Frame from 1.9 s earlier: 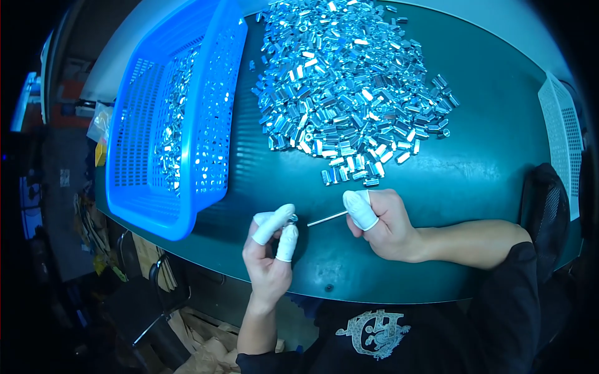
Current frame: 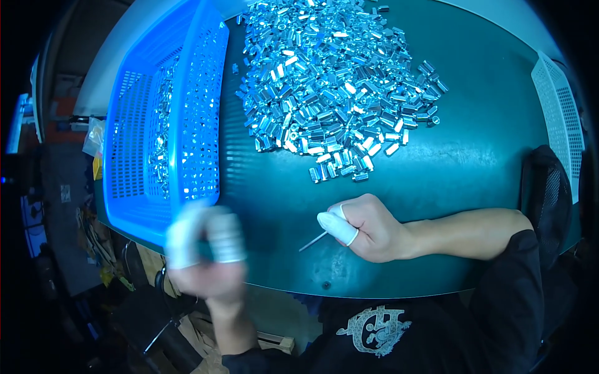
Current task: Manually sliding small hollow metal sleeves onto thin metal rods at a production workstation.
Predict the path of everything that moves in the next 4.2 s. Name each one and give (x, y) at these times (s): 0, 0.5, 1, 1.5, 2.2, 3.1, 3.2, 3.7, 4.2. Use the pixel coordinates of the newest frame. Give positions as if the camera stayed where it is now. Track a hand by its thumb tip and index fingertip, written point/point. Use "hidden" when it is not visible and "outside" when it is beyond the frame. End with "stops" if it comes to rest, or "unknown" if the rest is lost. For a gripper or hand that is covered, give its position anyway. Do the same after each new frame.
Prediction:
thin metal rod: (314, 240) (321, 237) (317, 225) (325, 232) (329, 232) (319, 265) (319, 256) (320, 212) (322, 227)
small metal sleeve: (314, 175) (297, 195) (299, 235) (329, 230) (323, 236) hidden hidden hidden hidden
small metal sleeve: (324, 172) (324, 172) (324, 172) (324, 172) (324, 172) (326, 174) (319, 179) (294, 223) (319, 227)
left hand: (212, 213)/(193, 203) (299, 205)/(290, 188) (295, 241)/(291, 225) (326, 239)/(319, 224) (324, 241)/(318, 229) (327, 189)/(314, 174) (316, 194)/(307, 179) (297, 233)/(294, 215) (323, 237)/(320, 220)
right hand: (326, 220)/(350, 234) (335, 215)/(358, 236) (330, 203)/(350, 231) (336, 206)/(347, 232) (335, 209)/(351, 239) (329, 250)/(356, 251) (331, 239)/(356, 244) (340, 191)/(356, 221) (340, 205)/(353, 228)

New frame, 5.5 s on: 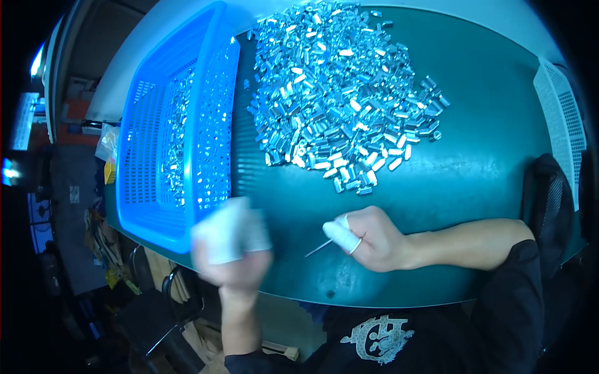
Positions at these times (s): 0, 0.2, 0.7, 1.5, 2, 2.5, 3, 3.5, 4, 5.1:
thin metal rod: (319, 248) (316, 250) (320, 245) (336, 234) (322, 233) (321, 248) (322, 248) (322, 247) (322, 235) (320, 244)
small metal sleeve: (269, 159) (269, 159) (271, 197) (330, 237) (177, 218) hidden hidden hidden hidden hidden
small metal sleeve: hidden hidden hidden hidden hidden hidden hidden (293, 213) (302, 242) hidden
left hand: (236, 211)/(224, 198) (270, 174)/(254, 156) (272, 207)/(269, 192) (334, 241)/(330, 229) (186, 228)/(161, 214) (272, 135)/(243, 118) (302, 202)/(270, 169) (290, 219)/(280, 210) (309, 249)/(301, 235) (213, 217)/(200, 208)
right hand: (331, 227)/(353, 243) (329, 237)/(348, 243) (332, 227)/(353, 242) (336, 213)/(349, 245) (343, 204)/(357, 237) (330, 231)/(353, 241) (332, 232)/(354, 241) (334, 227)/(355, 244) (335, 216)/(354, 237) (331, 228)/(353, 241)

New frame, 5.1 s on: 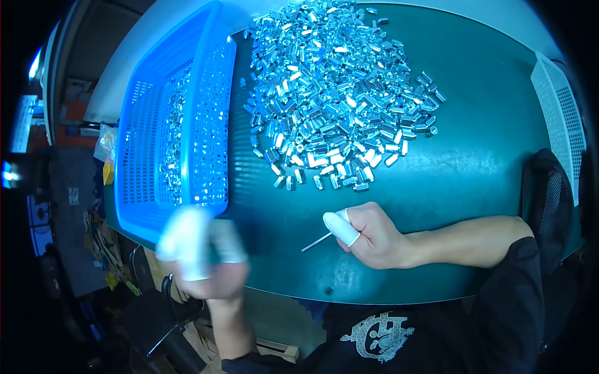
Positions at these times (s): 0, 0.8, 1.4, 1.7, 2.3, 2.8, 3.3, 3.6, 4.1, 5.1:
thin metal rod: (317, 241) (316, 246) (318, 227) (325, 234) (328, 241) (317, 237) (316, 247) (315, 249) (317, 232) (326, 239)
small metal sleeve: (258, 153) (253, 165) (297, 238) (312, 242) (324, 244) (277, 259) hidden hidden hidden hidden
small metal sleeve: (273, 155) (273, 155) (273, 155) (273, 155) (273, 155) (273, 155) (273, 155) (274, 158) (296, 242) (318, 246)
left hand: (210, 215)/(196, 205) (262, 171)/(250, 162) (303, 245)/(295, 228) (319, 251)/(314, 235) (318, 244)/(326, 251) (278, 262)/(267, 257) (273, 193)/(257, 172) (276, 168)/(263, 159) (292, 246)/(292, 235) (325, 245)/(320, 237)
right hand: (328, 225)/(351, 238) (328, 228)/(349, 240) (334, 210)/(352, 229) (332, 219)/(347, 235) (330, 231)/(348, 241) (331, 217)/(348, 241) (327, 226)/(348, 243) (323, 232)/(346, 241) (331, 214)/(348, 236) (327, 227)/(341, 243)

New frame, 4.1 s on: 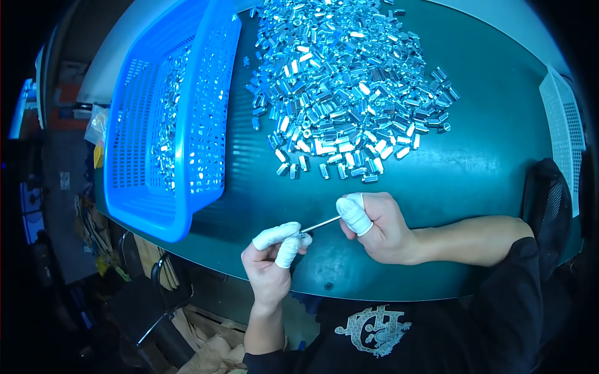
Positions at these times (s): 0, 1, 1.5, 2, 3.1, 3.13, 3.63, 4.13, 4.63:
thin metal rod: (321, 224) (330, 231) (319, 237) (316, 241) (337, 220) (336, 220) (333, 228) (322, 228) (323, 228)
small metal sleeve: (298, 234) (321, 238) hidden hidden hidden hidden hidden hidden hidden
small metal sleeve: (272, 141) (272, 141) (272, 141) (269, 144) (332, 224) (331, 224) (323, 234) hidden hidden
small metal sleeve: (281, 155) (281, 155) (281, 155) (281, 155) (281, 155) (281, 155) (281, 155) (281, 155) (271, 173)
left hand: (294, 238)/(294, 226) (329, 238)/(323, 230) (172, 208)/(136, 199) (266, 155)/(262, 143) (333, 237)/(325, 217) (331, 235)/(322, 215) (332, 237)/(322, 229) (203, 209)/(178, 200) (278, 179)/(267, 172)
right hand: (338, 205)/(353, 229) (332, 219)/(344, 236) (335, 215)/(354, 237) (329, 222)/(350, 234) (342, 205)/(352, 230) (340, 205)/(349, 229) (337, 212)/(349, 230) (337, 208)/(356, 227) (338, 207)/(356, 227)

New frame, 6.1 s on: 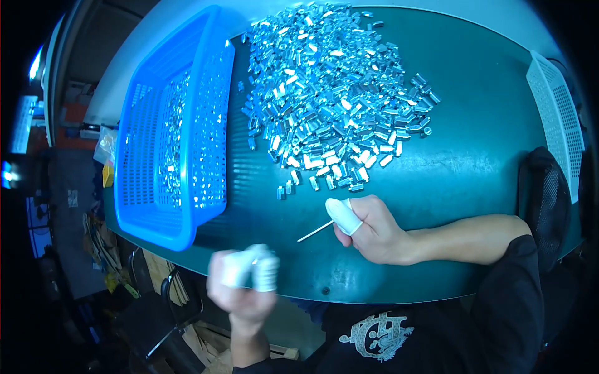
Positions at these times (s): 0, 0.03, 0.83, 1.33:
small metal sleeve: (261, 251) (236, 250) hidden hidden
small metal sleeve: (281, 193) (281, 193) (277, 190) (297, 226)
left hand: (269, 250)/(260, 250) (243, 248)/(235, 246) (279, 200)/(275, 188) (293, 234)/(287, 219)

